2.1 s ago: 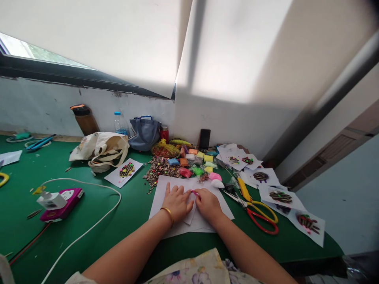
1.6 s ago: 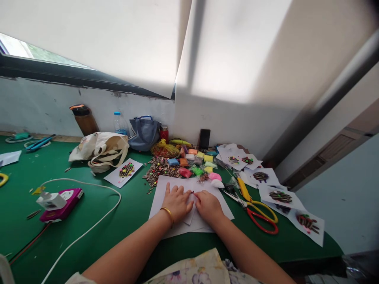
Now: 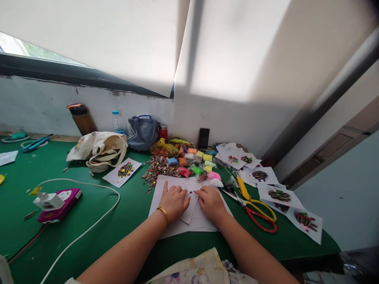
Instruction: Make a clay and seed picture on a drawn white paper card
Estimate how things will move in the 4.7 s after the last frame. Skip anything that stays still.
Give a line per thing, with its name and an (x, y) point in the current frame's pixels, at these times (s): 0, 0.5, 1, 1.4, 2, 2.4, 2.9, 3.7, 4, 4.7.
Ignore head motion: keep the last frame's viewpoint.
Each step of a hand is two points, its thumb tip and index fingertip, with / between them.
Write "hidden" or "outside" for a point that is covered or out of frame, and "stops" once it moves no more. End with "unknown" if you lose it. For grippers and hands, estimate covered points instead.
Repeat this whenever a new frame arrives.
left hand: (190, 198)/(189, 193) (185, 193)/(186, 194) (184, 193)/(186, 195) (184, 193)/(186, 195) (185, 193)/(186, 195) (185, 194)/(186, 196) (184, 194)/(185, 196) (184, 194)/(186, 193) (191, 201)/(190, 196) (192, 200)/(191, 201)
right hand: (201, 196)/(195, 193) (202, 197)/(197, 195) (201, 196)/(197, 195) (201, 196)/(198, 194) (199, 197)/(194, 193) (201, 196)/(196, 191) (192, 194)/(190, 193) (196, 195)/(194, 194) (191, 196)/(192, 199) (192, 197)/(190, 203)

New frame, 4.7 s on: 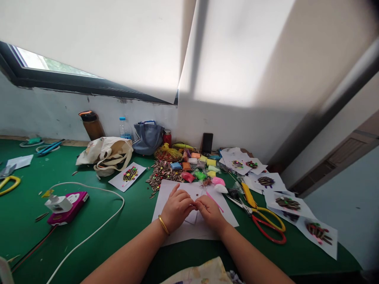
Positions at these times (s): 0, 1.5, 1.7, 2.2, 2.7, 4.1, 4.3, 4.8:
left hand: (196, 206)/(195, 207) (195, 205)/(195, 205) (195, 205)/(194, 206) (195, 205)/(194, 206) (180, 199)/(190, 196) (183, 202)/(190, 201) stops
right hand: (196, 202)/(194, 209) (196, 204)/(195, 208) (196, 204)/(195, 209) (195, 205)/(194, 208) (198, 200)/(196, 200) (205, 203)/(198, 200) (199, 202)/(196, 198) (194, 200)/(193, 200)

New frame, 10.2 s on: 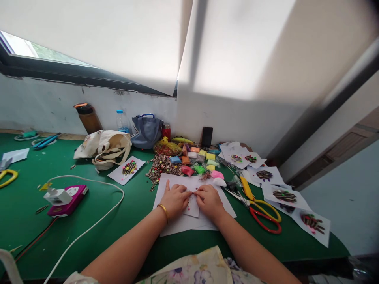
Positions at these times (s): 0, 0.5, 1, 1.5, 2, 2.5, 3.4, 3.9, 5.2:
pink plastic clay tool: (220, 201) (220, 201) (220, 201) (220, 201) (220, 201) (220, 201) (220, 201) (212, 192) (205, 188)
right hand: (198, 195)/(193, 194) (198, 189)/(196, 188) (197, 195)/(193, 193) (194, 197)/(193, 198) (194, 199)/(192, 199) (198, 201)/(191, 198) (198, 202)/(191, 198) (211, 192)/(209, 189) (211, 193)/(209, 193)

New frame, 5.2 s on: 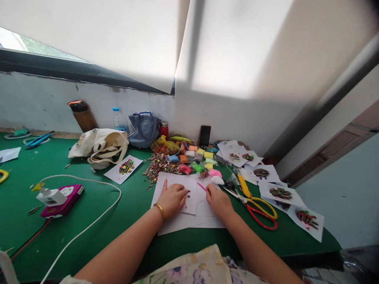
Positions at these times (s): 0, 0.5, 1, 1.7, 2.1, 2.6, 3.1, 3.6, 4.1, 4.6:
pink plastic clay tool: (203, 187) (198, 189) (198, 189) (198, 189) (197, 187) (194, 190) (193, 191) (194, 189) (193, 193) (194, 192)
right hand: (209, 191)/(207, 192) (203, 193)/(198, 187) (204, 194)/(199, 191) (204, 194)/(198, 191) (201, 188)/(196, 187) (198, 190)/(194, 189) (197, 190)/(193, 190) (198, 189)/(195, 190) (195, 193)/(194, 194) (198, 192)/(197, 193)

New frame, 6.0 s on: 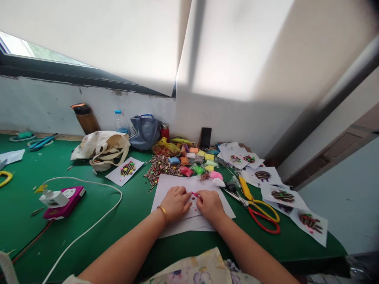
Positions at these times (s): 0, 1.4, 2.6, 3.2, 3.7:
pink plastic clay tool: (196, 195) (199, 191) hidden (217, 202) (217, 202)
left hand: (191, 203)/(193, 195) (188, 205)/(192, 197) (186, 199)/(187, 203) (188, 197)/(190, 195) (187, 194)/(186, 194)
right hand: (200, 198)/(195, 196) (204, 193)/(200, 192) (196, 195)/(195, 196) (188, 194)/(187, 198) (202, 179)/(205, 181)

